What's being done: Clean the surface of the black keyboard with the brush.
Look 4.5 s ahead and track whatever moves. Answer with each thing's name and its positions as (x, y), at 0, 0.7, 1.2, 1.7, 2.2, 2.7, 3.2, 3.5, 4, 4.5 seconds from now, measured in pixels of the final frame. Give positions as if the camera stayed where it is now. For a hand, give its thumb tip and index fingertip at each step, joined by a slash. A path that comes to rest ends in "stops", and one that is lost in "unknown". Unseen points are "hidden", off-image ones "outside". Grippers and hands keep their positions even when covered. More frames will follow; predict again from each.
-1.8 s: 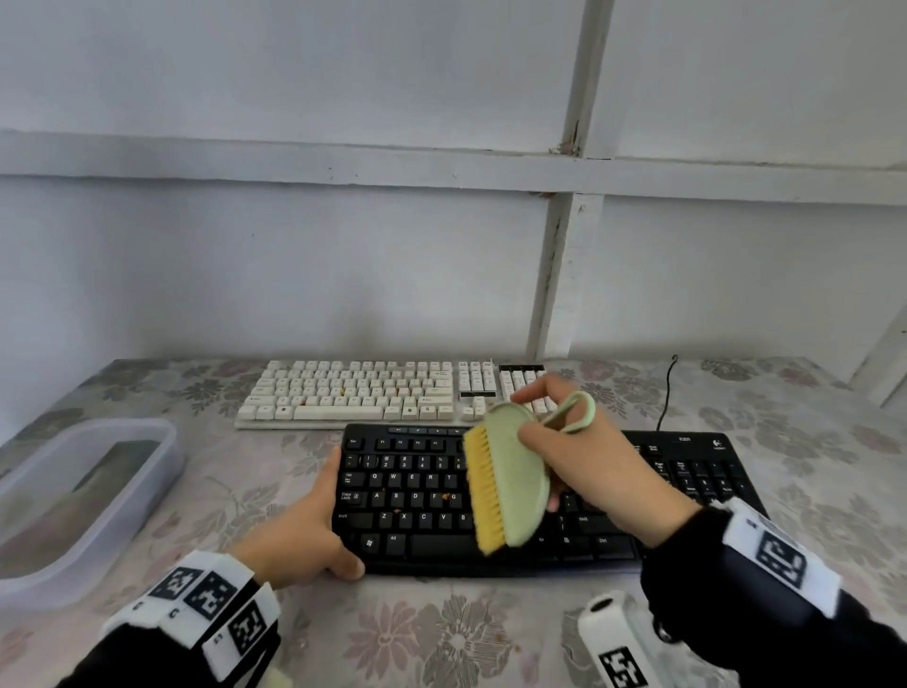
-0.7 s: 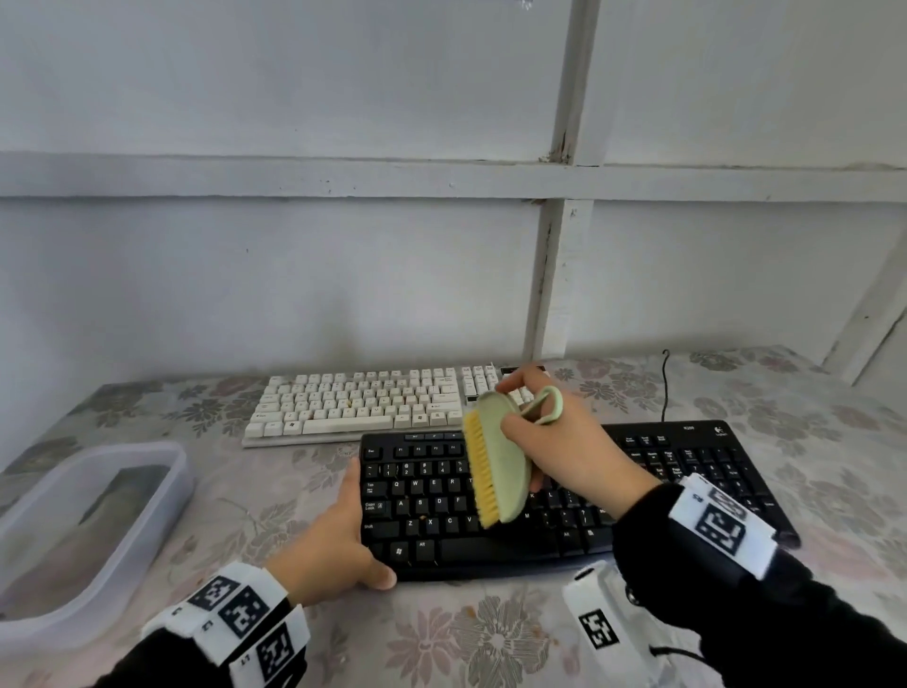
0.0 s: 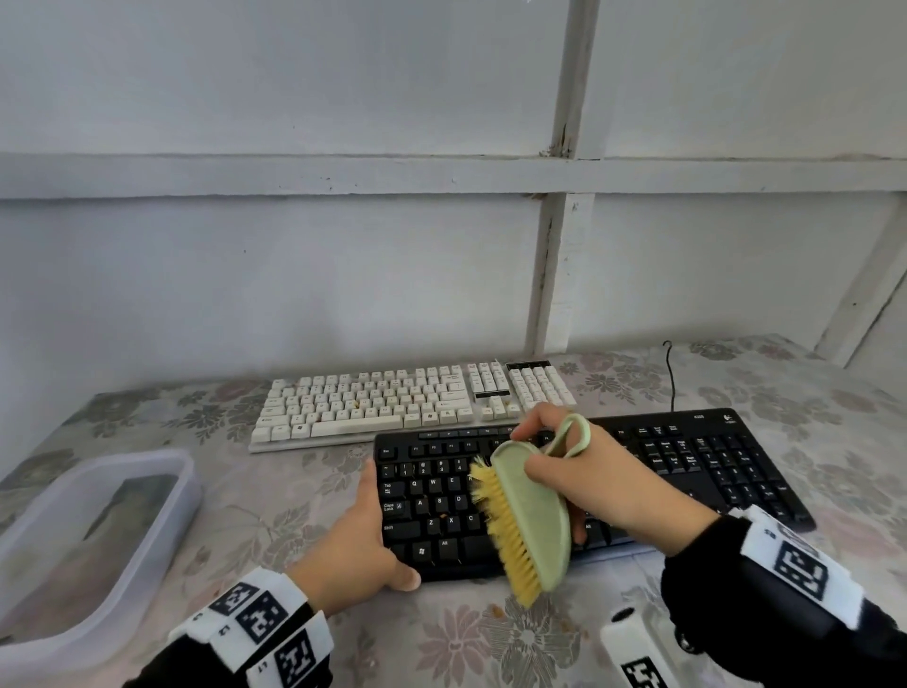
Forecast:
pale green brush with yellow bristles: (529, 514) (498, 458) (487, 478) (488, 505) (476, 488) (474, 481) (465, 490) (474, 496) (463, 497) (451, 489)
right hand: (523, 455)/(513, 441) (509, 419)/(497, 398) (496, 434)/(485, 416) (492, 456)/(480, 441) (484, 444)/(472, 426) (486, 441)/(473, 419) (475, 449)/(465, 432) (480, 439)/(469, 426) (475, 450)/(461, 432) (463, 447)/(453, 427)

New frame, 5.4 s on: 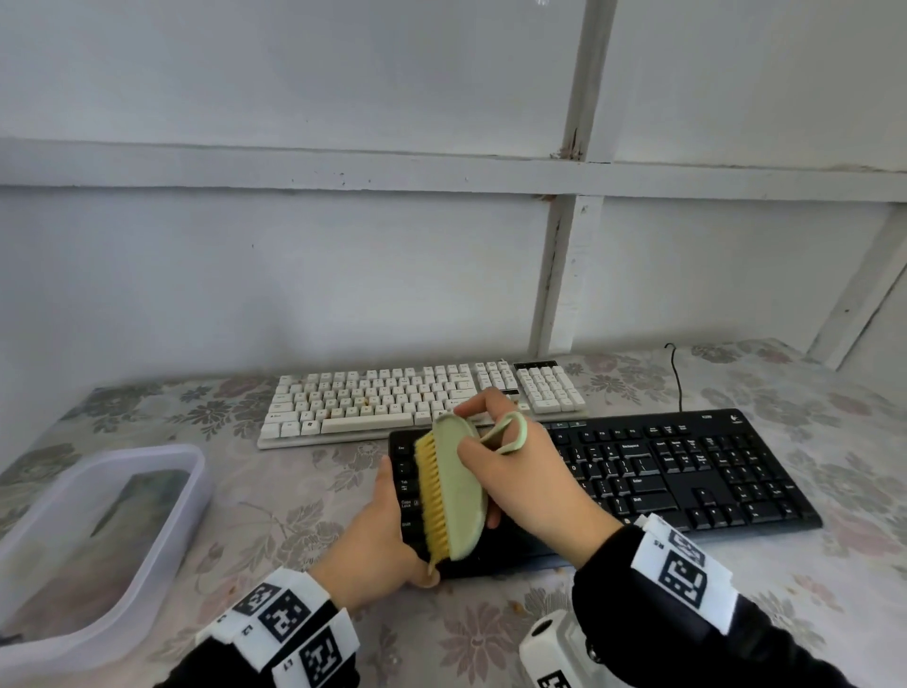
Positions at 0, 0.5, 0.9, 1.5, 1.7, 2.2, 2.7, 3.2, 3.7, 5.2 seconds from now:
pale green brush with yellow bristles: (453, 485) (471, 464) (497, 498) (465, 413) (469, 412) (443, 411) (479, 408) (518, 420) (595, 415) (512, 431)
right hand: (464, 443)/(452, 423) (484, 427)/(472, 406) (491, 441)/(486, 427) (465, 395)/(480, 410) (478, 383)/(493, 405) (447, 385)/(455, 403) (492, 379)/(498, 395) (525, 385)/(535, 402) (606, 384)/(618, 407) (524, 398)/(526, 409)

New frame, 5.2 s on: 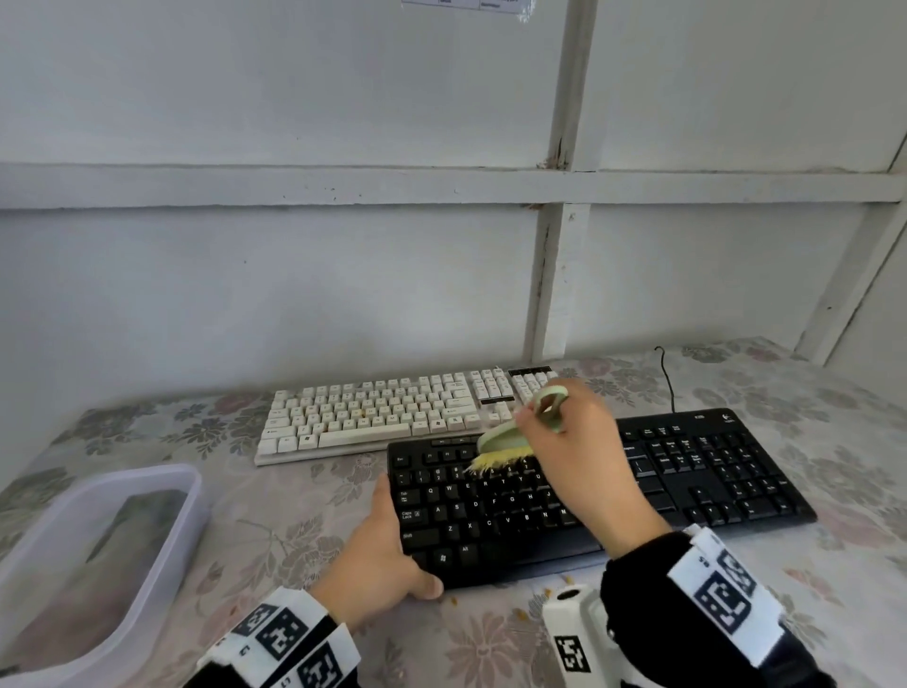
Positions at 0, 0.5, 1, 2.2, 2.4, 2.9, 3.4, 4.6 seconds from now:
pale green brush with yellow bristles: (510, 438) (578, 425) (633, 415) (442, 459) (430, 469) (502, 465) (600, 451) (652, 440)
left hand: (441, 589)/(413, 463) (437, 591)/(412, 468) (440, 592)/(410, 469) (436, 594)/(407, 482) (435, 589)/(407, 490) (438, 592)/(411, 475) stops
right hand: (520, 405)/(523, 416) (588, 395)/(591, 408) (650, 388)/(654, 403) (438, 432)/(454, 439) (431, 440)/(442, 443) (511, 436)/(518, 454) (606, 423)/(614, 436) (667, 415)/(671, 426)

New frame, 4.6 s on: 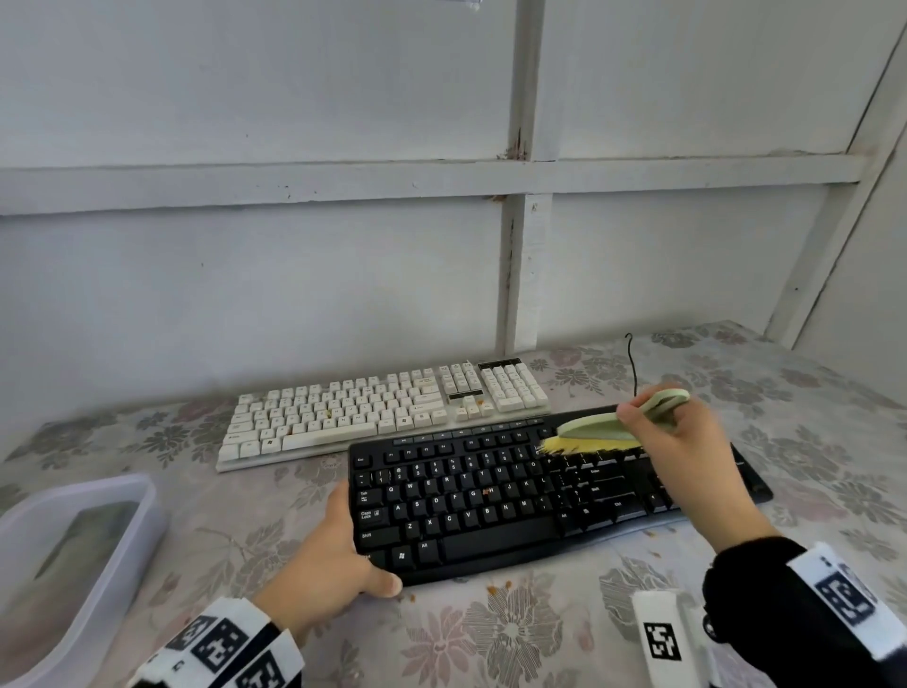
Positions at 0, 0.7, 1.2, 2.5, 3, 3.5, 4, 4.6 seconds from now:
pale green brush with yellow bristles: (607, 428) (652, 417) (705, 414) (382, 494) (455, 475) (530, 465) (583, 446) (610, 458)
right hand: (620, 403)/(624, 413) (669, 392)/(678, 396) (720, 386)/(727, 390) (387, 465)/(396, 463) (459, 447)/(469, 460) (537, 443)/(544, 452) (589, 427)/(598, 437) (623, 432)/(631, 440)

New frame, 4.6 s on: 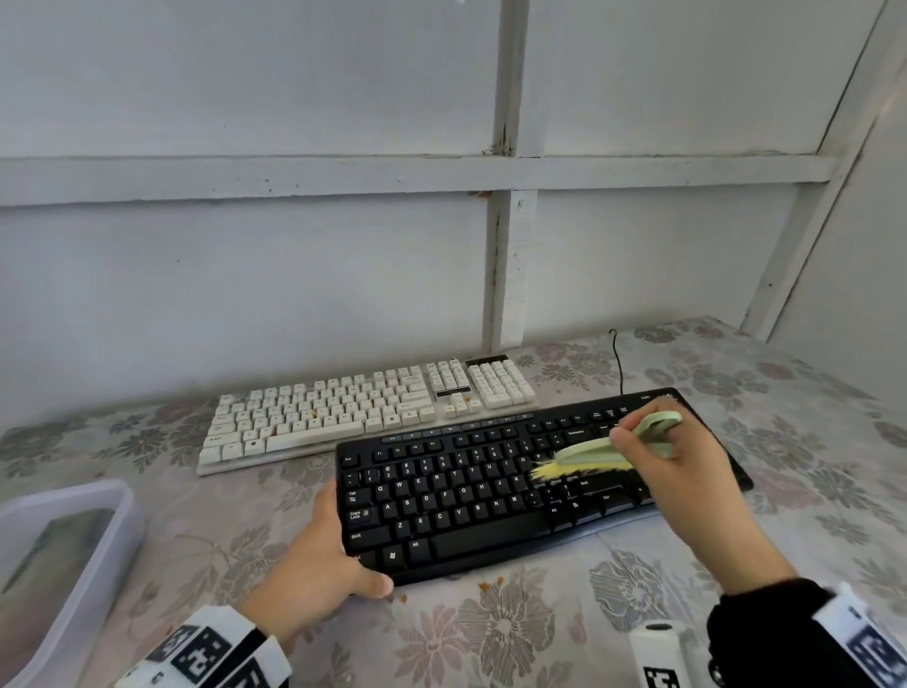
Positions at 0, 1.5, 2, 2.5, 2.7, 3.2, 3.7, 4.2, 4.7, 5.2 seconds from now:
pale green brush with yellow bristles: (599, 452) (720, 417) (636, 406) (375, 521) (416, 512) (473, 490) (512, 479) (530, 477) (597, 464) (677, 440)
right hand: (612, 426)/(620, 434) (738, 391)/(744, 399) (647, 382)/(653, 388) (371, 495)/(391, 498) (425, 472)/(439, 474) (478, 449)/(487, 462) (521, 449)/(537, 463) (543, 447)/(558, 460) (612, 433)/(625, 441) (691, 410)/(699, 419)

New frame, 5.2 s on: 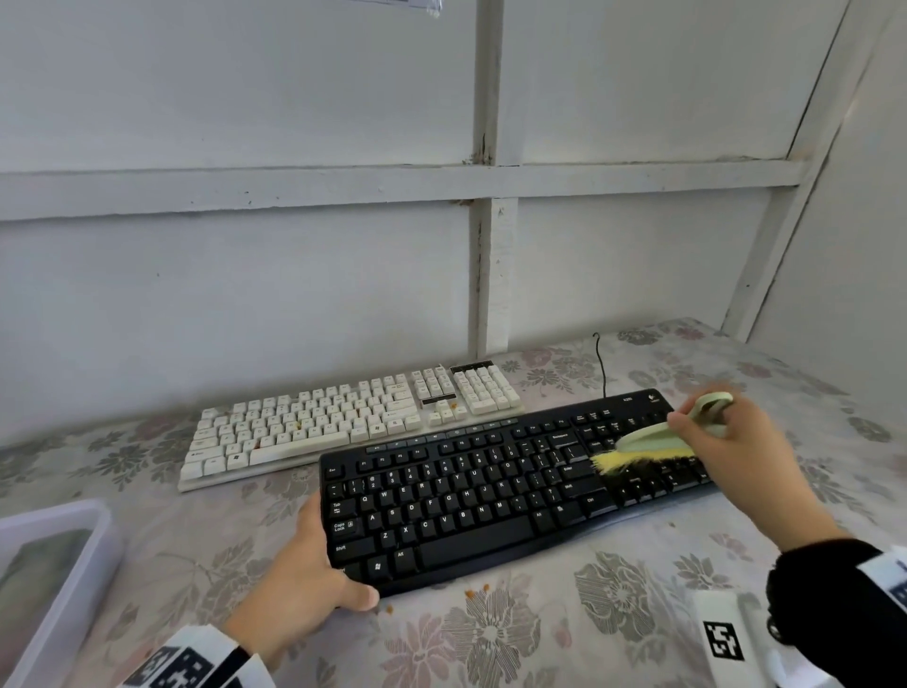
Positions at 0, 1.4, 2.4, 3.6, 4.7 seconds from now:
pale green brush with yellow bristles: (656, 441) (371, 548) (503, 516) (644, 478) (711, 454)
right hand: (669, 411)/(676, 420) (367, 525)/(386, 519) (514, 491)/(526, 506) (659, 457)/(668, 468) (717, 418)/(731, 433)

